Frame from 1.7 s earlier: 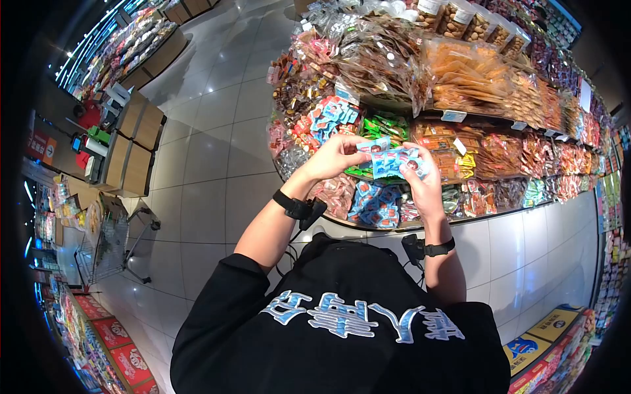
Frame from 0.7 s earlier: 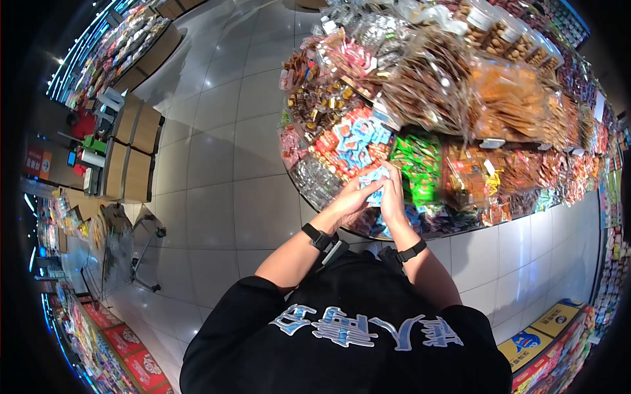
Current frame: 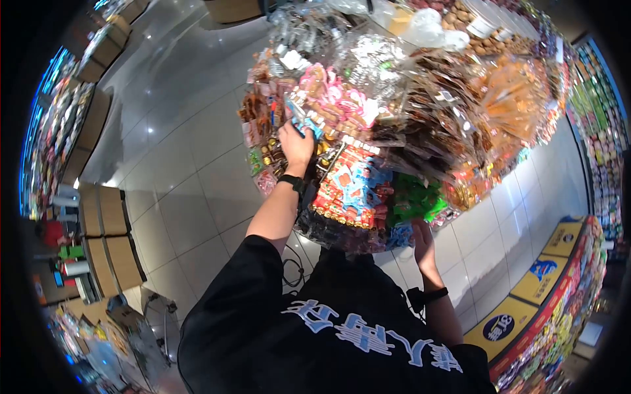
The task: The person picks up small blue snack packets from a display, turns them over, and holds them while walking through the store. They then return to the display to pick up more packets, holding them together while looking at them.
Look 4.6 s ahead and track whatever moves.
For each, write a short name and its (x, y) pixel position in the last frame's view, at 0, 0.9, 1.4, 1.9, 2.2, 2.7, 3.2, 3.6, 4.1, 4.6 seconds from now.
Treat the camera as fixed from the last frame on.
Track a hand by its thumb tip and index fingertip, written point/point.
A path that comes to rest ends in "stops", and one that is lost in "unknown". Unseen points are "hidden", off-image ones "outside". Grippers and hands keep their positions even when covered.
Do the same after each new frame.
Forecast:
bunch of small blue snack packets: (306, 122) (306, 141) stops
bunch of small blue snack packets: hidden hidden hidden (412, 239) (413, 241) (415, 242) (401, 247) (409, 244) (396, 249) (399, 249)
left hand: (307, 130)/(290, 119) (402, 246)/(405, 245) (406, 242)/(397, 232) (413, 240)/(408, 236) (412, 234)/(414, 237) (413, 236)/(412, 233) (404, 247)/(397, 241) (406, 238)/(407, 234) (398, 248)/(397, 246) (396, 246)/(400, 243)
right hand: (415, 228)/(415, 219) (435, 238)/(436, 232) (425, 235)/(426, 216) (426, 230)/(424, 219) (433, 230)/(433, 221) (421, 247)/(416, 238) (417, 233)/(417, 224) (419, 241)/(418, 238) (411, 237)/(416, 229) (410, 252)/(411, 251)

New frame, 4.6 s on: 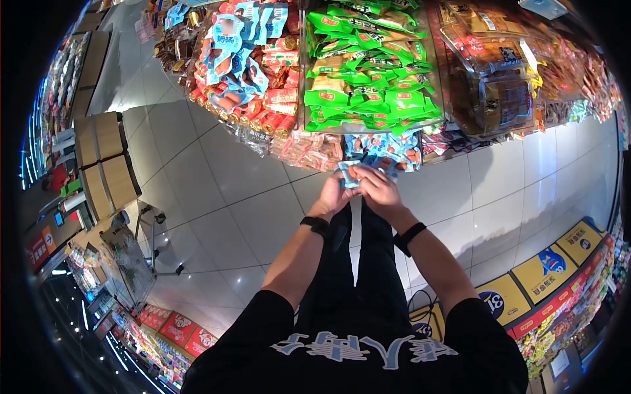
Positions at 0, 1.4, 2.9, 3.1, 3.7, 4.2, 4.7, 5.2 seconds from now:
bunch of small blue snack packets: (349, 175) (350, 181) (345, 248) (378, 374) outside (185, 361) (100, 226) (94, 231)
left hand: (348, 169)/(358, 166) (351, 174)/(354, 173) (326, 255)/(330, 219) (348, 381)/(340, 363) outside (177, 376)/(138, 286) (83, 234)/(86, 180) (101, 221)/(97, 172)
right hand: (363, 185)/(364, 184) (361, 171)/(362, 171) (415, 255)/(462, 211) (454, 361)/(512, 349) outside outside (139, 277)/(127, 239) (175, 321)/(131, 325)

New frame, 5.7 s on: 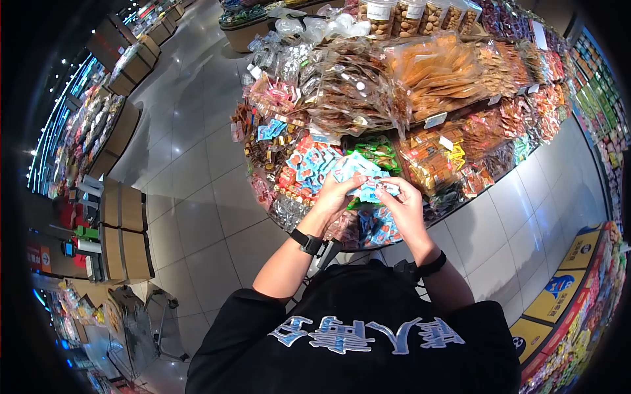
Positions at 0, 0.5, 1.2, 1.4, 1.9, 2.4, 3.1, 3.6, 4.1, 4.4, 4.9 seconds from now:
bunch of small blue snack packets: (363, 175) (396, 175) (375, 180) (353, 171) (344, 168) (376, 175) (431, 200) (440, 190) (441, 183) (440, 179) (443, 187)
left hand: (360, 176)/(359, 165) (390, 173)/(390, 165) (379, 179)/(368, 154) (339, 154)/(339, 146) (333, 152)/(330, 143) (362, 174)/(360, 154) (426, 220)/(420, 186) (434, 193)/(429, 186) (432, 185)/(426, 178) (416, 173)/(425, 171) (404, 165)/(412, 156)
right hand: (377, 193)/(378, 182) (426, 184)/(419, 169) (386, 184)/(386, 174) (372, 180)/(376, 168) (359, 180)/(363, 167) (380, 178)/(378, 169) (441, 197)/(435, 190) (453, 179)/(447, 170) (459, 179)/(452, 169) (446, 177)/(446, 166) (452, 191)/(446, 172)

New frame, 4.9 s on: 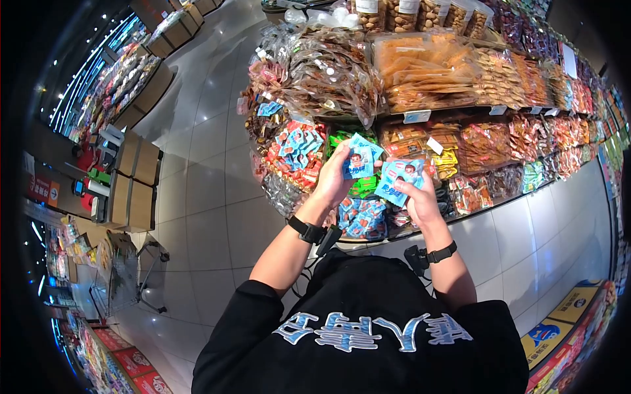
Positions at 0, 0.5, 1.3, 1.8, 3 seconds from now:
bunch of small blue snack packets: (388, 175) (377, 177) (378, 180) (389, 184) (305, 159)
left hand: (347, 145)/(362, 140) (364, 154)/(361, 140) (359, 162)/(359, 157) (352, 164)/(351, 155) (290, 154)/(292, 148)
right hand: (397, 182)/(397, 162) (384, 186)/(383, 172) (380, 189)/(381, 175) (397, 193)/(402, 175) (302, 161)/(307, 148)

